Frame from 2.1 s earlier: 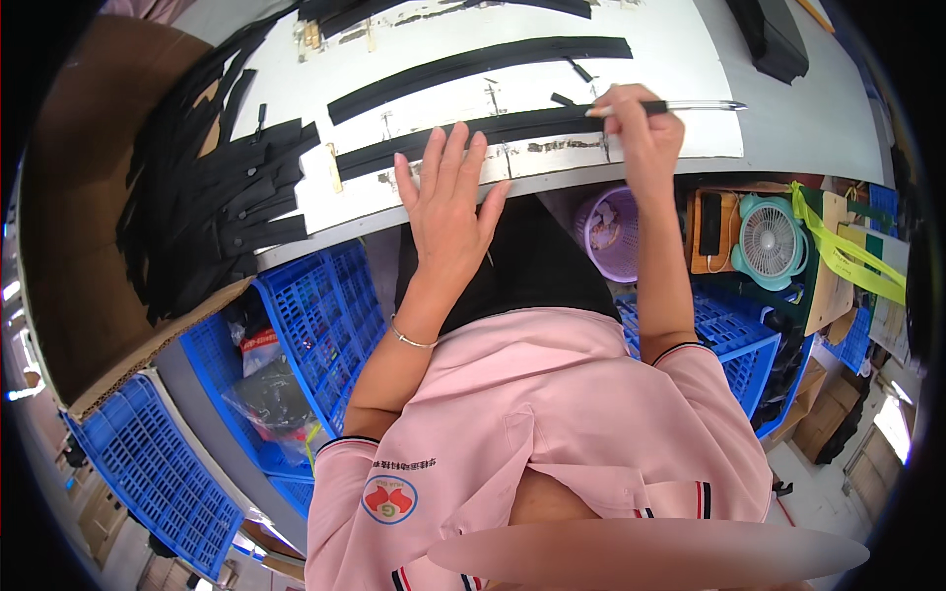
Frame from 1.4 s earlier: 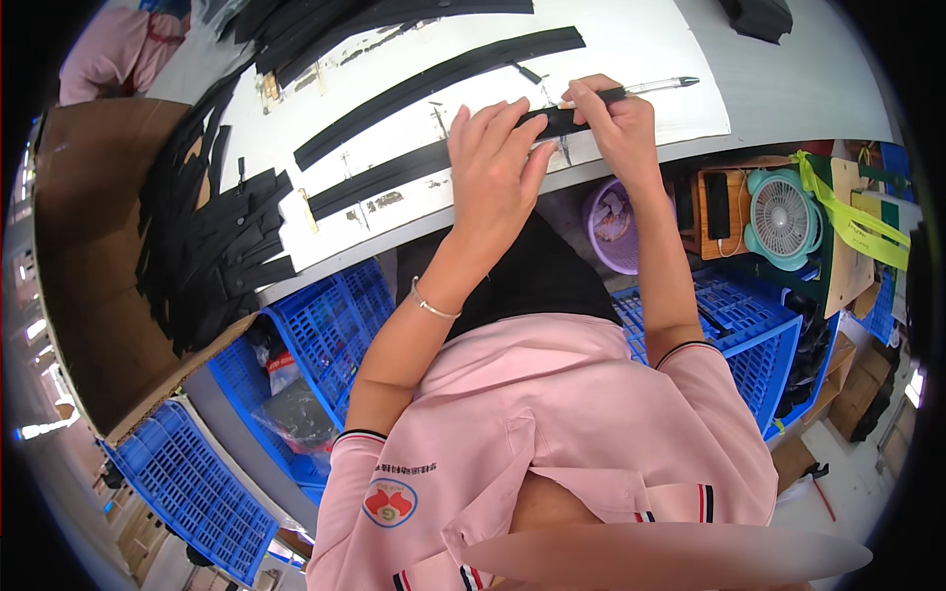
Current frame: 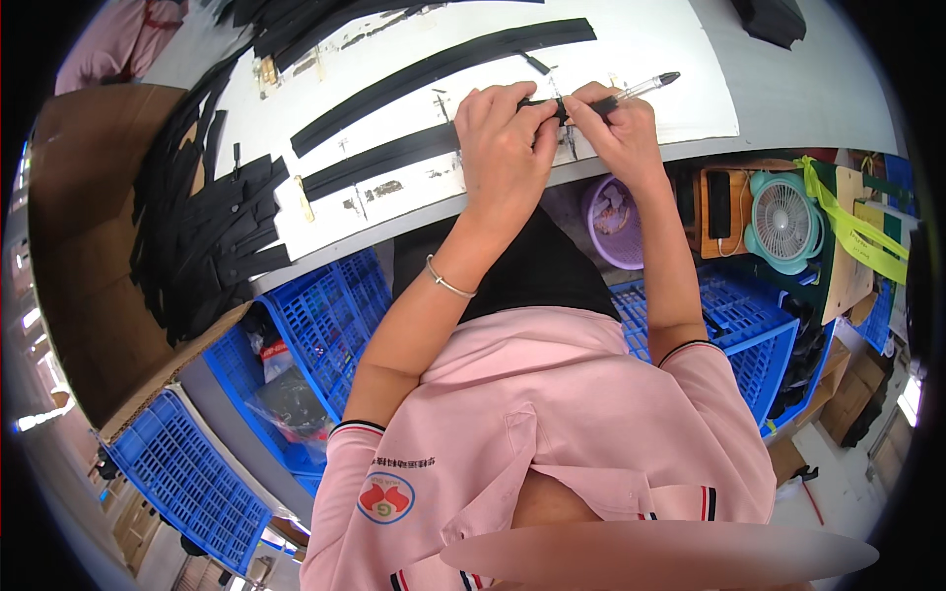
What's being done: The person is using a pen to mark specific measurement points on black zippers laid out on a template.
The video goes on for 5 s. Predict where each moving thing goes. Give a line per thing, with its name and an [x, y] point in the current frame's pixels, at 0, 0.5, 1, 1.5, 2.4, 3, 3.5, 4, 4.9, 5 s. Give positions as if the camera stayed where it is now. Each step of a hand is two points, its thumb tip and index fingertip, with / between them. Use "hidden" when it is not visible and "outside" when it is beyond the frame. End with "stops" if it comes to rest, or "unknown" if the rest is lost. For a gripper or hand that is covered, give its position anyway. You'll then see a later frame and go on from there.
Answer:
clear pen with black grip: [624, 96] [671, 101] [671, 94] [665, 94] [636, 188] [615, 169] [413, 116] [413, 116] [530, 119] [491, 148]
black zipper: [451, 137] [458, 117] [428, 76] stops
black zipper: hidden hidden hidden [227, 213] [450, 136] [428, 145] [437, 144] stops
left hand: [550, 123]/[550, 109] [536, 145]/[514, 106] [376, 162]/[372, 131] [313, 163]/[319, 152] [432, 174]/[420, 144] [395, 198]/[360, 169] stops
right hand: [565, 103]/[573, 111] [614, 92]/[607, 100] [618, 83]/[609, 91] [608, 78]/[598, 80] [619, 131]/[618, 107] [547, 126]/[538, 103] [362, 143]/[372, 145] [365, 146]/[382, 150] [462, 106]/[463, 92] [444, 132]/[428, 116]

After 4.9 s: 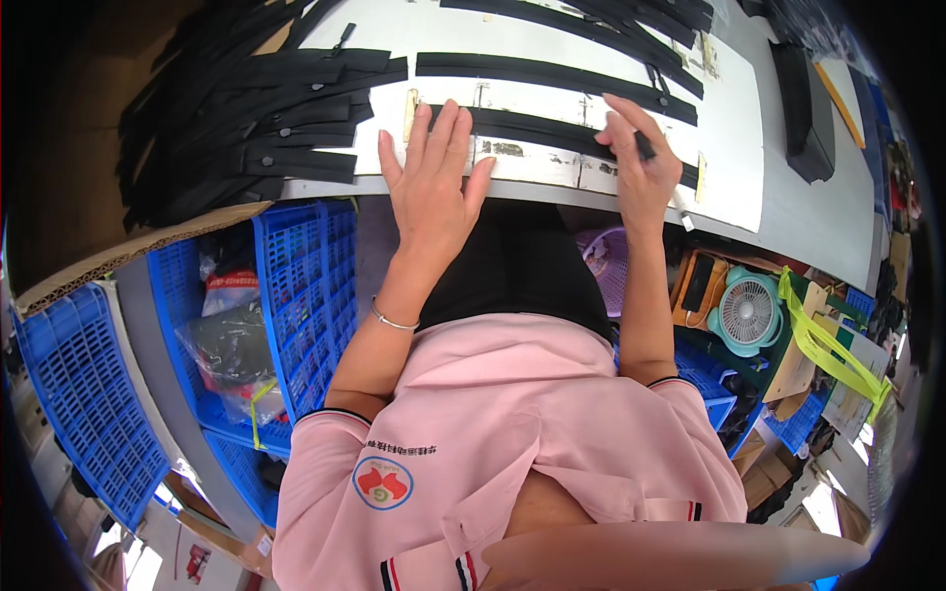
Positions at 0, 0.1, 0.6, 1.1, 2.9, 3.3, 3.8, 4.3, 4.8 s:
clear pen with black grip: [650, 157] [610, 162] [623, 178] [662, 161] [731, 169] [706, 161] [704, 161] [706, 167] [725, 177]
black zipper: [562, 134] [558, 133] [560, 134] [555, 137] [558, 136] [553, 136] [555, 135] [560, 134] [565, 66]
left hand: [486, 162]/[466, 117] [486, 162]/[466, 117] [496, 158]/[473, 109] [570, 147]/[571, 136] [560, 142]/[566, 136] [646, 164]/[648, 156] [642, 162]/[644, 157] [634, 169]/[649, 146] [622, 107]/[621, 67]
right hand: [603, 117]/[605, 107] [571, 129]/[575, 109] [593, 144]/[597, 128] [608, 128]/[607, 116] [688, 141]/[677, 146] [672, 139]/[661, 146] [670, 144]/[659, 154] [673, 150]/[663, 160] [693, 153]/[683, 154]

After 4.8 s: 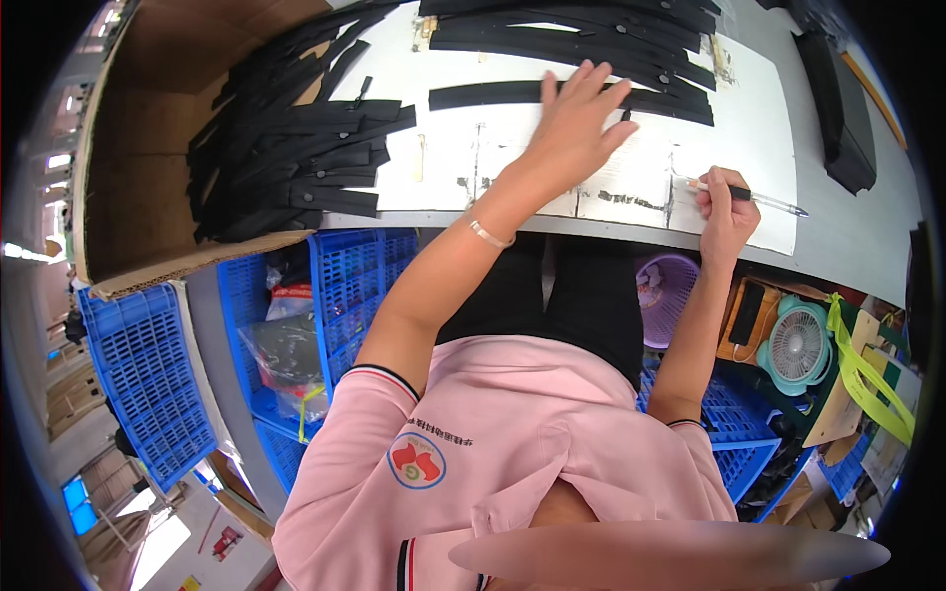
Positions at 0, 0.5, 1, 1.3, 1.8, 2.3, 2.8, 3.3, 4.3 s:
clear pen with black grip: [749, 195] [749, 191] [714, 231] [668, 251] [710, 258] [711, 243] [552, 136] [547, 139] [658, 154]
black zipper: hidden [288, 140] [488, 134] [534, 152] [570, 161] stops
left hand: [630, 129]/[626, 87] [368, 110]/[370, 100] [610, 158]/[620, 140] [616, 165]/[624, 143] [516, 193]/[510, 150] [495, 200]/[470, 160] stops
right hand: [712, 171]/[703, 173] [710, 165]/[702, 168] [681, 177]/[688, 160] [662, 212]/[670, 192] [704, 218]/[712, 198] [700, 199]/[700, 178] [497, 136]/[503, 142] [494, 140]/[500, 148] [608, 139]/[603, 151]

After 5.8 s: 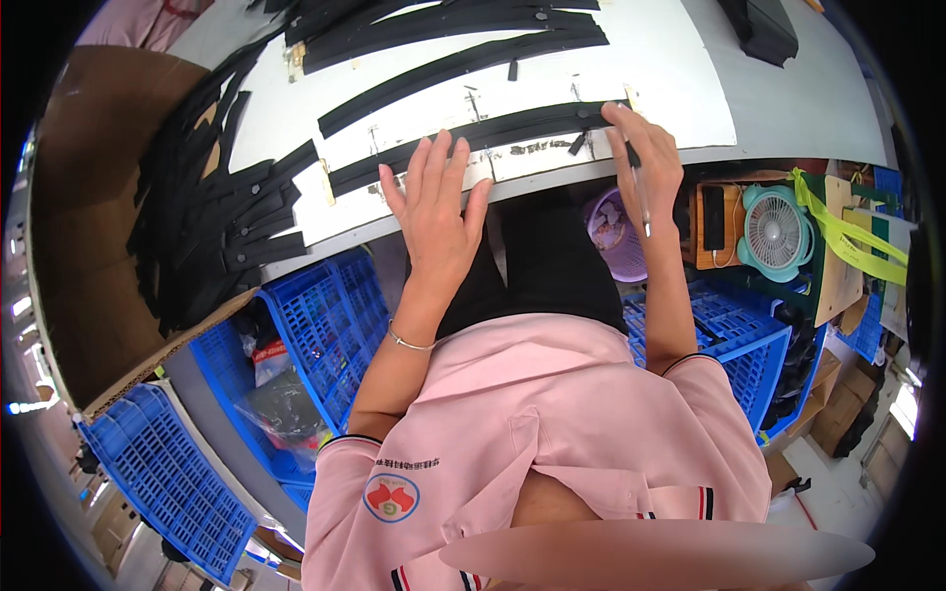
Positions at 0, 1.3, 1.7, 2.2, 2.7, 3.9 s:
clear pen with black grip: [637, 171] [605, 180] [602, 181] [630, 181] [641, 99] [662, 102]
left hand: [485, 185]/[464, 147] [586, 117]/[582, 96] [546, 128]/[537, 112] [563, 126]/[562, 118] [567, 126]/[567, 118] [559, 137]/[558, 107]
right hand: [612, 128]/[614, 104] [605, 139]/[610, 110] [604, 139]/[610, 112] [615, 134]/[618, 108] [591, 95]/[587, 97] [614, 106]/[603, 113]

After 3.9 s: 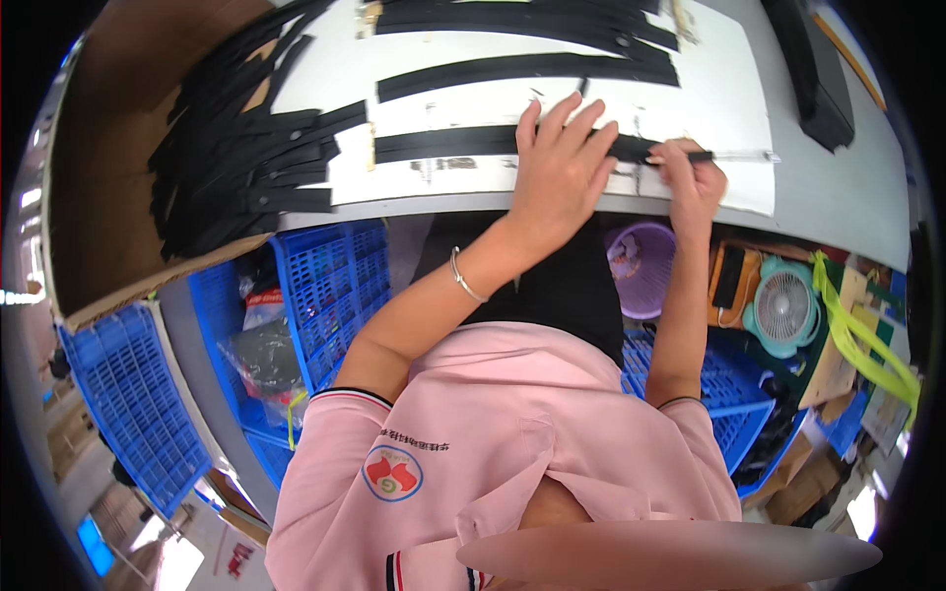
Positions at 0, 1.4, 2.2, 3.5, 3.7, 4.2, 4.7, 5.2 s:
clear pen with black grip: [712, 155] [715, 164] [685, 231] [493, 115] [497, 115] [494, 123] [615, 119] [602, 119]
black zipper: [520, 140] [536, 77] stops
black zipper: hidden [397, 138] [527, 144] [516, 144] stops
left hand: [607, 163]/[614, 134] [517, 144]/[514, 128] [476, 192]/[450, 142] [467, 189]/[426, 144] [466, 190]/[425, 144] [463, 189]/[423, 142] [462, 189]/[424, 140] [532, 177]/[525, 143]
right hand: [666, 147]/[654, 151] [677, 131]/[671, 114] [675, 187]/[683, 166] [438, 125]/[453, 134] [443, 133]/[453, 142] [441, 149]/[455, 158] [557, 114]/[562, 133] [544, 117]/[556, 130]

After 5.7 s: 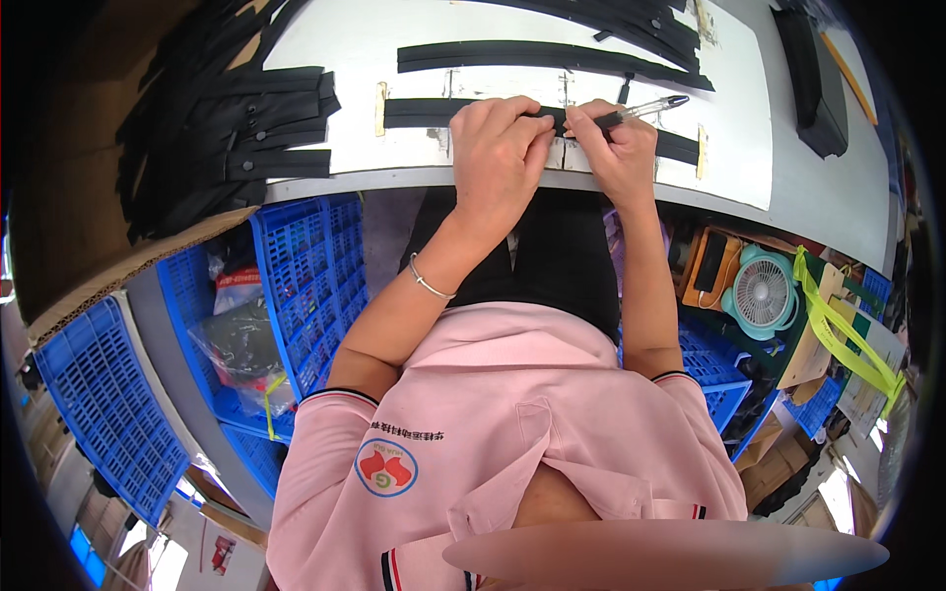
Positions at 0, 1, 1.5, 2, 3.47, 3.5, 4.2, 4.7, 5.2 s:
clear pen with black grip: [625, 115] [712, 139] [704, 142] [689, 137] [701, 161] [698, 163] [666, 209] [697, 209] [531, 89]
black zipper: [544, 121] [553, 123] [546, 122] [546, 120] [549, 47] stops
black zipper: hidden hidden hidden hidden [422, 82] [446, 83] [548, 112] [540, 117] [550, 118]
left hand: [545, 136]/[547, 126] [626, 144]/[627, 134] [635, 148]/[637, 138] [630, 145]/[634, 134] [494, 104]/[488, 78] [528, 118]/[524, 87] [518, 164]/[488, 97] [482, 164]/[437, 106] [492, 165]/[446, 104]
right hand: [570, 113]/[570, 120] [670, 117]/[658, 123] [663, 120]/[656, 126] [652, 130]/[649, 138] [691, 120]/[686, 103] [690, 120]/[687, 103] [666, 175]/[685, 154] [690, 159]/[698, 131] [473, 87]/[475, 91]

